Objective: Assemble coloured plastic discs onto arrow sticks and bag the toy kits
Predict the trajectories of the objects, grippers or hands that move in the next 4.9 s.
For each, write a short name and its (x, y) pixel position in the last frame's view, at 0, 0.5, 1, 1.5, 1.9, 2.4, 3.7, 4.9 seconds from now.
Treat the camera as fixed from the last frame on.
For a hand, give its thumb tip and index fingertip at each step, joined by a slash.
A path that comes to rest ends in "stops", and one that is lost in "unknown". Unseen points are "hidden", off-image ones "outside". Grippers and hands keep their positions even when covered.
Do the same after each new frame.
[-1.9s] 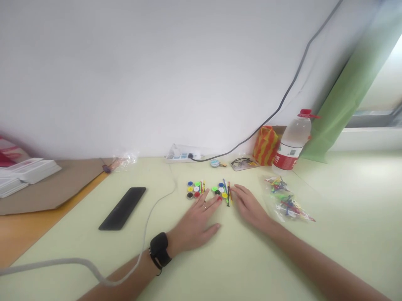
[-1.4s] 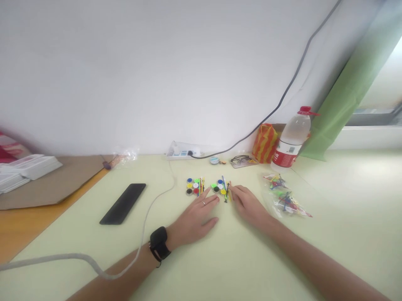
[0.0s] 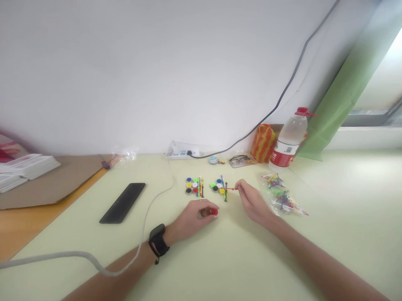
red arrow stick: (233, 189) (223, 210) (220, 210) (222, 209) (218, 208) (215, 206) (215, 207) (219, 209)
left hand: (217, 217)/(219, 213) (219, 213)/(219, 208) (216, 213)/(219, 212) (219, 216)/(221, 214) (217, 212)/(213, 206) (215, 205)/(211, 204) (216, 205)/(217, 203) (217, 208)/(216, 204)
right hand: (241, 188)/(238, 193) (224, 210)/(223, 215) (227, 212)/(222, 212) (227, 206)/(223, 207) (230, 201)/(223, 189) (231, 197)/(242, 216) (223, 213)/(217, 205) (221, 210)/(222, 208)

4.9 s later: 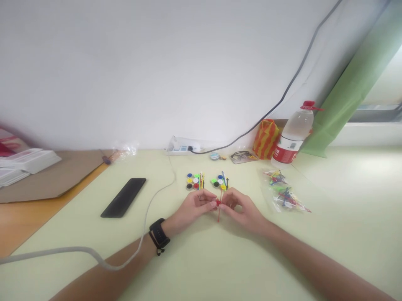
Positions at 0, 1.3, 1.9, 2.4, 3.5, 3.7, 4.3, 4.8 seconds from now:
red plastic disc: (218, 202) (217, 202) (226, 209) (233, 214) (254, 185) stops
red arrow stick: (220, 206) (219, 203) (223, 211) (230, 212) (256, 185) stops
left hand: (217, 204)/(217, 201) (217, 202)/(217, 200) (221, 216)/(218, 208) (218, 203)/(215, 201) (220, 207)/(217, 207) (220, 208)/(218, 207) stops
right hand: (222, 206)/(223, 204) (223, 204)/(228, 214) (221, 206)/(227, 215) (235, 216)/(239, 221) (236, 196)/(233, 195) (234, 196)/(230, 196) (237, 193)/(236, 197) (243, 185)/(240, 184)

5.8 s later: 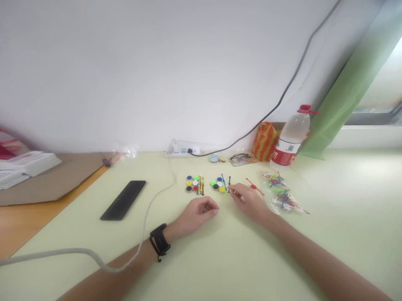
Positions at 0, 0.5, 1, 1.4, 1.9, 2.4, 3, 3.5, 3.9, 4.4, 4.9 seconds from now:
yellow plastic disc: (222, 190) (222, 190) (217, 208) stops
yellow arrow stick: hidden (224, 193) (228, 207) (224, 202) (219, 206) (214, 209) stops
left hand: (219, 212)/(218, 213) (219, 212)/(217, 213) (217, 211)/(217, 203) (219, 212)/(217, 208) (221, 213)/(220, 204) (221, 212)/(222, 208) (222, 212)/(224, 211) (221, 212)/(221, 208) stops
right hand: (234, 194)/(227, 192) (234, 194)/(229, 197) (234, 208)/(227, 211) (230, 201)/(225, 199) (222, 207)/(220, 212) (226, 212)/(223, 212) (225, 213)/(225, 213) (226, 211)/(224, 210) (226, 212)/(224, 212) (225, 212)/(222, 212) (224, 212)/(221, 212)

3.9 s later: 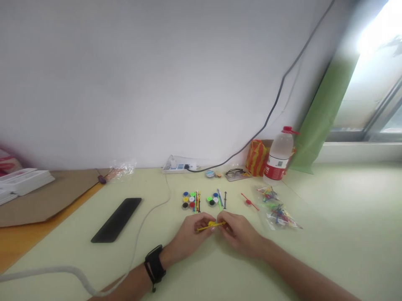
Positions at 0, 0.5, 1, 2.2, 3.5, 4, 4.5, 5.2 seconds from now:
left hand: (217, 228)/(217, 224) (218, 229)/(218, 225) (217, 228)/(217, 225) (217, 230)/(216, 228) (212, 220)/(210, 216) (213, 220)/(210, 217) (214, 222)/(212, 218) (212, 219)/(212, 215)
right hand: (223, 228)/(222, 229) (222, 229)/(219, 229) (221, 229)/(218, 229) (217, 228)/(217, 232) (222, 217)/(220, 195) (225, 211)/(238, 229) (216, 227)/(218, 231) (217, 225)/(213, 213)

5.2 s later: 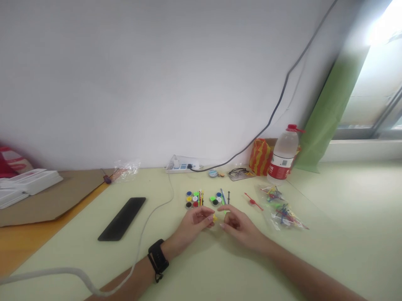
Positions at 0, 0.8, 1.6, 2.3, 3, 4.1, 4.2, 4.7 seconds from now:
left hand: (215, 218)/(216, 215) (214, 216)/(213, 214) (219, 223)/(218, 221) (214, 217)/(215, 214) (212, 213)/(213, 212) (214, 217)/(210, 219) (214, 218)/(211, 220) (216, 222)/(214, 224)
right hand: (220, 224)/(217, 212) (221, 219)/(230, 230) (218, 227)/(224, 233) (221, 224)/(222, 230) (224, 214)/(235, 229) stops

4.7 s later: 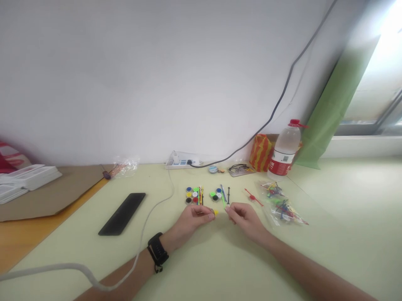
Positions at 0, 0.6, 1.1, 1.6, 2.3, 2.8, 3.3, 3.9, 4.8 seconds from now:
yellow plastic disc: (215, 212) (218, 217) hidden hidden (248, 204) stops
yellow arrow stick: (216, 214) (219, 222) (223, 221) (240, 204) (248, 205) stops
green arrow stick: (224, 201) (224, 201) (224, 201) (224, 201) (224, 201) (220, 222) (215, 226) (221, 219) (221, 218)
left hand: (215, 217)/(214, 219) (217, 221)/(215, 221) (220, 224)/(219, 224) (218, 220)/(216, 218) (220, 236)/(224, 234) (218, 232)/(226, 219) (218, 233)/(227, 225) stops
right hand: (225, 207)/(234, 223) (220, 218)/(226, 228) (222, 223)/(233, 229) (246, 209)/(249, 213) (227, 226)/(226, 226) (226, 225)/(223, 229) (226, 212)/(223, 199) (226, 207)/(223, 197) (227, 207)/(225, 204)

